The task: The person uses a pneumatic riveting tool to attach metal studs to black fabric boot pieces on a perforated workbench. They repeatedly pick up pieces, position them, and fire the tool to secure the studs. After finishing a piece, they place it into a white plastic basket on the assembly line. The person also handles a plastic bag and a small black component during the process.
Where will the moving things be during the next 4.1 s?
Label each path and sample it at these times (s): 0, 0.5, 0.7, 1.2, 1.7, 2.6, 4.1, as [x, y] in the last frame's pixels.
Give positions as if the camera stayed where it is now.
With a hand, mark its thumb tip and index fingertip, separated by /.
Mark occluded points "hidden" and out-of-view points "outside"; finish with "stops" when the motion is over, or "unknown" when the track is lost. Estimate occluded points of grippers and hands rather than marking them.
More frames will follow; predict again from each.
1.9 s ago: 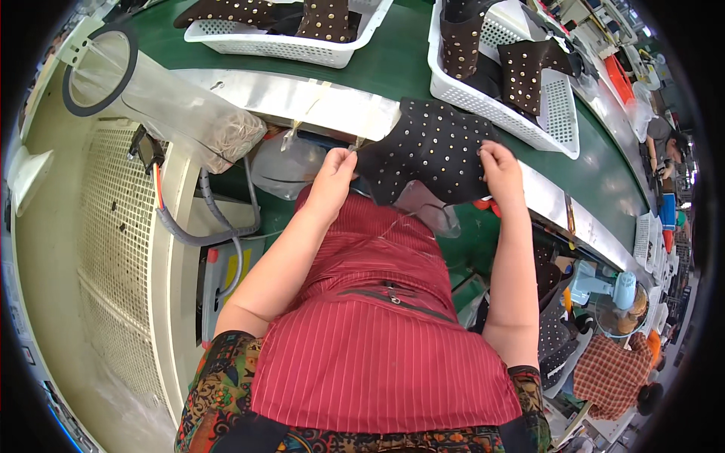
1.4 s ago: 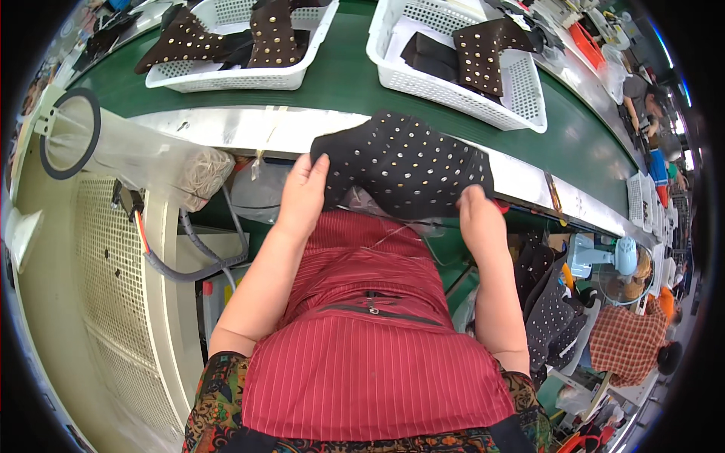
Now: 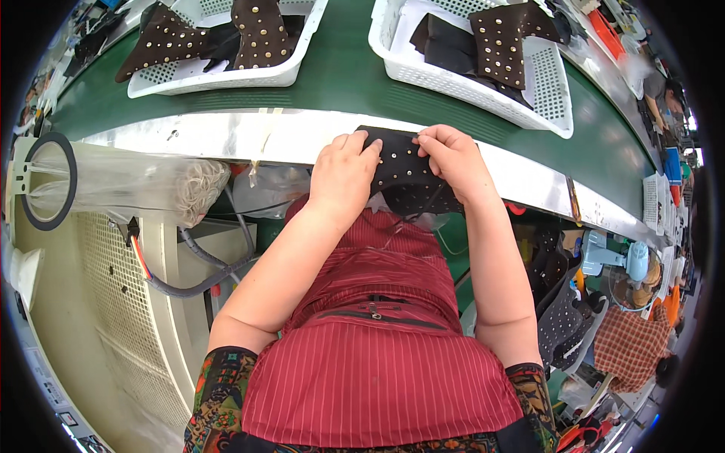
black studded fabric boot piece: [403, 168] [397, 175] [397, 174] [399, 174] [403, 170] [428, 164] [416, 172]
long thin black tape strip: [417, 211] [396, 221] [395, 220] [396, 223] [384, 133] [409, 168] [415, 145]
left hand: [372, 163]/[374, 139] [371, 166]/[364, 142] [370, 166]/[365, 144] [368, 162]/[363, 154] [366, 165]/[365, 143] [363, 164]/[385, 135] [376, 184]/[381, 148]
right hand: [420, 139]/[415, 143] [386, 131]/[386, 137] [386, 134]/[387, 138] [389, 135]/[393, 137] [402, 132]/[405, 137] [408, 199]/[412, 170] [448, 143]/[453, 146]

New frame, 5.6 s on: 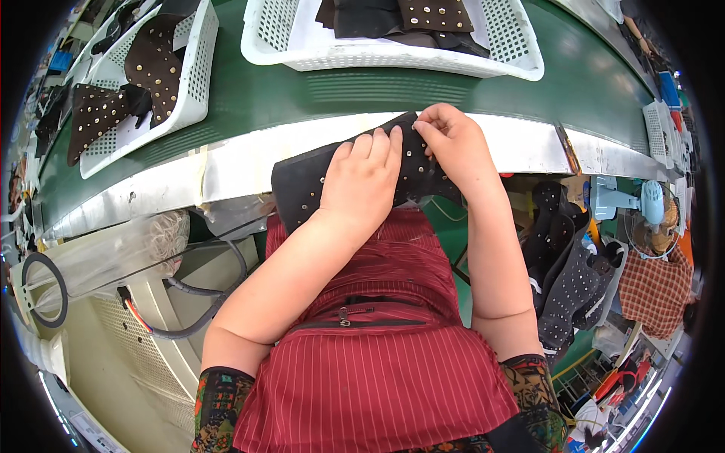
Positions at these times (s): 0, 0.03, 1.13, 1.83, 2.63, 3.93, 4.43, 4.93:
black studded fabric boot piece: [368, 170] [368, 170] [402, 164] [387, 199] [313, 247] [38, 263] [91, 427] [235, 335]
long thin black tape strip: [399, 120] [398, 120] [400, 117] [400, 171] [341, 186] [237, 179] [198, 436] [272, 332]
left hand: [382, 170]/[394, 131] [382, 170]/[394, 131] [381, 147]/[385, 116] [376, 170]/[383, 155] [207, 200]/[200, 170] unknown
right hand: [419, 128]/[421, 126] [419, 127]/[421, 125] [414, 115]/[421, 114] [402, 184]/[409, 158] [365, 247]/[374, 207] [460, 225]/[465, 229] [395, 253]/[400, 187] [351, 268]/[362, 275]

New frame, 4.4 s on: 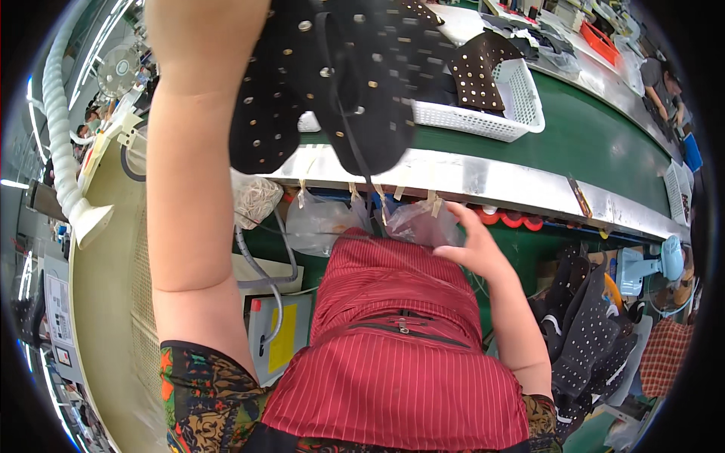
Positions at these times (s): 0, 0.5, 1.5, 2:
black studded fabric boot piece: [328, 79] [386, 126] [443, 182] [416, 197]
long thin black tape strip: [349, 136] [391, 148] [436, 163] [423, 174]
right hand: [439, 255]/[452, 207] [402, 261]/[409, 273] [508, 273]/[517, 254] [431, 210]/[444, 186]

